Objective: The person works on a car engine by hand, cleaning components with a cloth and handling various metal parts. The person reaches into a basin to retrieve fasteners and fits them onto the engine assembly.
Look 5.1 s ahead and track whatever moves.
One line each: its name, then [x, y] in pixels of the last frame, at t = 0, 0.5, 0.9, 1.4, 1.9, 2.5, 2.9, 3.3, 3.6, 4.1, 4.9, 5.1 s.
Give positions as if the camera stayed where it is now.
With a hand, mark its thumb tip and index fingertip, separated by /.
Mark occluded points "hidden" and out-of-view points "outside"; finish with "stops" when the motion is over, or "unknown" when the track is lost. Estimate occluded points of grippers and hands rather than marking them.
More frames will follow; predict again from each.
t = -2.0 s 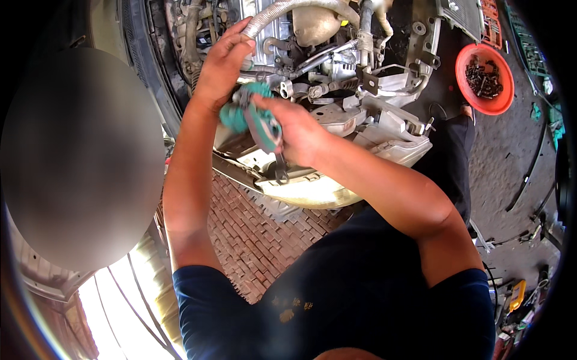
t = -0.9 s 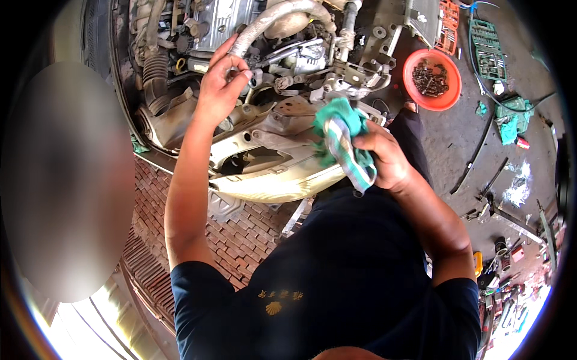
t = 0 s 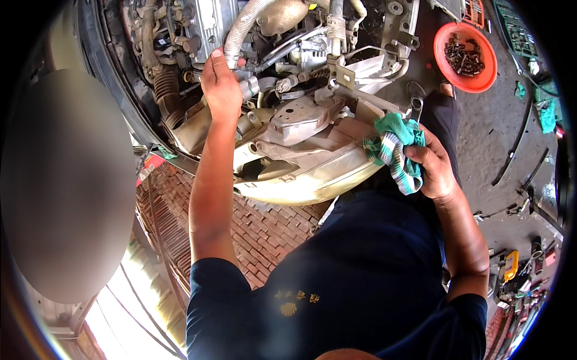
green cloth with striped cuff: [397, 149] [402, 140] [413, 128] [429, 115] [279, 181] [259, 178] [266, 188] stops
curved silver-wrapped hose with metal fitting: [253, 7] [258, 5] [258, 3] outside [228, 40] [228, 40] [228, 40] [228, 40] [238, 49] [257, 39] [289, 8] [294, 13]
metal wrench: [415, 113] [416, 104] [427, 93] [447, 80] [305, 193] [294, 172] [336, 144] [288, 44] [235, 32] [259, 22] [117, 89] [122, 89]
left hand: [214, 52]/[232, 49] [225, 51]/[233, 48] [228, 48]/[239, 51] [231, 51]/[240, 45] [193, 175]/[200, 149] [281, 188]/[267, 181] [230, 181]/[207, 164] [277, 92]/[238, 72] [279, 85]/[250, 83] [276, 80]/[251, 79] [286, 73]/[259, 74] [286, 80]/[260, 80]
right hand: [409, 150]/[391, 126] [412, 140]/[396, 119] [424, 126]/[406, 108] [444, 112]/[426, 88] [301, 206]/[294, 181] [308, 187]/[297, 167] [310, 125]/[310, 120] [280, 64]/[276, 59] [233, 41]/[229, 23] [259, 39]/[255, 20] [116, 85]/[113, 87] [119, 84]/[114, 86]

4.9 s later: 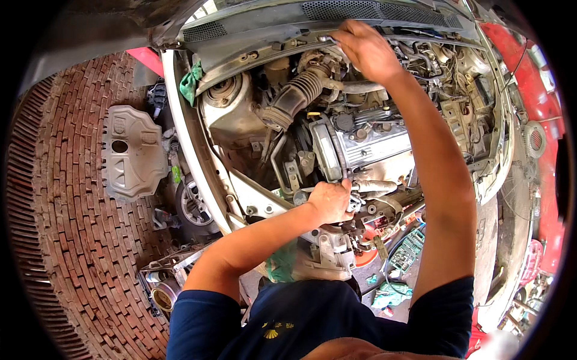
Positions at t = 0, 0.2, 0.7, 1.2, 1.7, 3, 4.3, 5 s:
green cloth with striped cuff: [281, 262] [281, 262] [281, 262] [281, 262] hidden [296, 257] [303, 287] [302, 289]
curved silver-wrapped hose with metal fitting: [376, 185] [371, 187] [367, 169] [369, 160] stops
metal wrench: [330, 39] [315, 32] hidden hidden hidden hidden hidden hidden
long dark bolt: hidden hidden hidden hidden [357, 237] [385, 293] hidden hidden
left hand: [351, 212]/[339, 191] [346, 213]/[334, 192] [343, 202]/[330, 171] [289, 164]/[278, 130] [285, 131]/[273, 96] [283, 283]/[316, 259] [297, 288]/[302, 277] [295, 285]/[302, 279]
right hand: [341, 43]/[336, 34] [326, 32]/[324, 23] [449, 210]/[452, 204] [355, 274]/[355, 273] [353, 242]/[354, 237] [380, 296]/[381, 285] [317, 276]/[308, 287] [322, 279]/[306, 285]

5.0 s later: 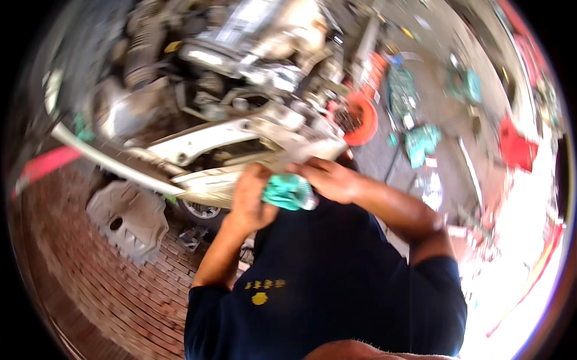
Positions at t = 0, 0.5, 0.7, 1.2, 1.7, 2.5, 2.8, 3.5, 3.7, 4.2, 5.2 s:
green cloth with striped cuff: [288, 192] [293, 186] [291, 177] [290, 175] [292, 161] [268, 152] [278, 176] [270, 180] stops
long dark bolt: hidden hidden hidden hidden hidden [330, 144] [327, 140] [311, 142] [311, 141] [320, 130] [286, 67]
left hand: [279, 192]/[275, 180] [307, 178]/[290, 149] [299, 170]/[294, 154] [299, 182]/[301, 164] [300, 166]/[298, 158] [275, 161]/[272, 163] [278, 187]/[269, 168] [271, 88]/[248, 59] [275, 88]/[255, 63] [266, 65]/[247, 45] [267, 52]/[271, 49]
right hand: [292, 165]/[293, 184] [318, 162]/[308, 184] [325, 164]/[308, 179] [324, 173]/[324, 171] [325, 167]/[321, 194] [328, 161]/[336, 150] [328, 149]/[327, 139] [317, 142]/[315, 137] [315, 144]/[314, 139] [325, 132]/[321, 126] [291, 63]/[288, 52]

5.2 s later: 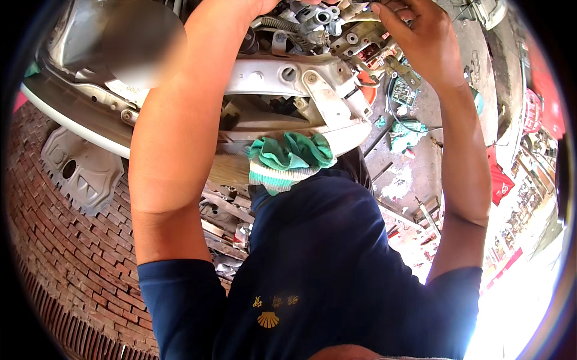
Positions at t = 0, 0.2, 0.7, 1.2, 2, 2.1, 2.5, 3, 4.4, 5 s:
long dark bolt: [368, 8] [373, 11] [371, 19] [350, 20] [350, 15] [351, 16] [347, 17] [345, 17] [345, 11] outside
right hand: [381, 7]/outside [380, 7]/outside [387, 27]/[384, 17] [364, 23]/[339, 21] [361, 24]/[337, 18] [362, 24]/[337, 18] [360, 22]/[335, 16] [358, 24]/[334, 18] [352, 16]/[349, 2] outside

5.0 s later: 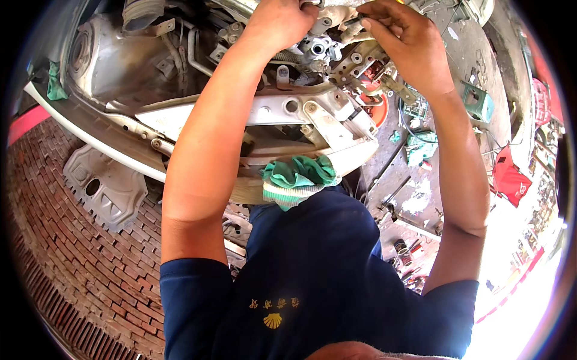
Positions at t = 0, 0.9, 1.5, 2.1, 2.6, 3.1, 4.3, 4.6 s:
curved silver-wrapped hose with metal fitting: [334, 7] [340, 10] [325, 0] outside outside outside outside [320, 4]
long dark bolt: [356, 20] [403, 49] [425, 136] [417, 150] [385, 129] [387, 136] [351, 78] hidden
left hand: [307, 5]/outside [306, 24]/[305, 5] [312, 19]/[287, 13] [307, 6]/[284, 17] [303, 12]/[281, 16] [310, 13]/[280, 14] outside/[297, 5] outside/[292, 11]
right hand: [364, 22]/[362, 15] [407, 61]/[405, 49] [431, 144]/[433, 133] [422, 156]/[422, 147] [393, 131]/[387, 129] [394, 130]/[388, 128] [357, 93]/[352, 82] [293, 62]/[304, 37]

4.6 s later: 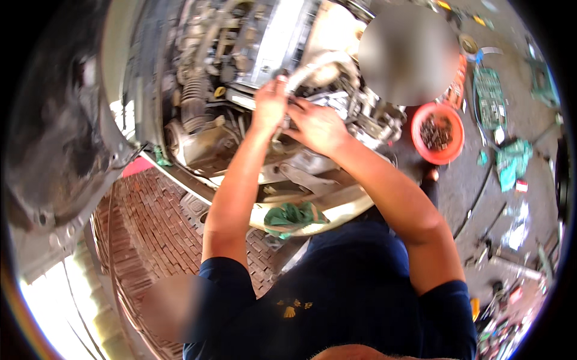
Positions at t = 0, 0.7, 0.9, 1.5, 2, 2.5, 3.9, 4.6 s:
curved silver-wrapped hose with metal fitting: [316, 63] [336, 61] [342, 57] [342, 57] [349, 62] [332, 56] [332, 56] hidden
long dark bolt: hidden hidden hidden hidden hidden [380, 181] [468, 196] [445, 179]
left hand: [282, 77]/[289, 86] [311, 69]/[312, 81] [316, 67]/[317, 80] [315, 65]/[315, 77] [319, 68]/[326, 81] [269, 111]/[271, 99] [448, 196]/[444, 187] [444, 178]/[443, 176]
right hand: [289, 131]/[291, 109] [305, 123]/[309, 100] [307, 122]/[312, 100] [303, 119]/[311, 100] [308, 108]/[316, 109] [375, 188]/[380, 179] [467, 194]/[466, 192] [440, 159]/[443, 153]

